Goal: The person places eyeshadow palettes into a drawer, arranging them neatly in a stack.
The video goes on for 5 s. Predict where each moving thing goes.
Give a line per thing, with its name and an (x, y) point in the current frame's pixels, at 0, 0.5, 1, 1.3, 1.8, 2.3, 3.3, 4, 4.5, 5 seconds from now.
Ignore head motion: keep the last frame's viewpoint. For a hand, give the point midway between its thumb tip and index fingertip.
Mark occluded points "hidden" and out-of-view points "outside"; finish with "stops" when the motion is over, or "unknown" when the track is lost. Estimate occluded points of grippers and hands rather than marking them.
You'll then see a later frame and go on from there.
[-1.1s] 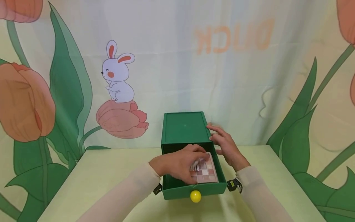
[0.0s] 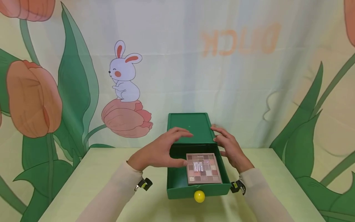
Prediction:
left hand: (189, 146) (178, 140) (170, 139) (166, 140) (163, 147) (160, 158) (179, 189) (193, 190) (198, 188) (198, 186)

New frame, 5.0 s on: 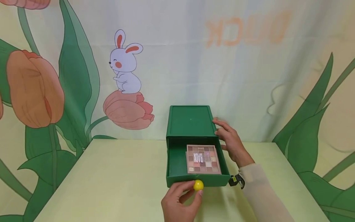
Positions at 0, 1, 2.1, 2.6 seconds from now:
square eyeshadow palette: (203, 159) (200, 144) hidden hidden
green drawer with yellow knob: (197, 167) (194, 154) (193, 145) (193, 144)
left hand: (198, 179) (196, 161) (193, 146) (192, 144)

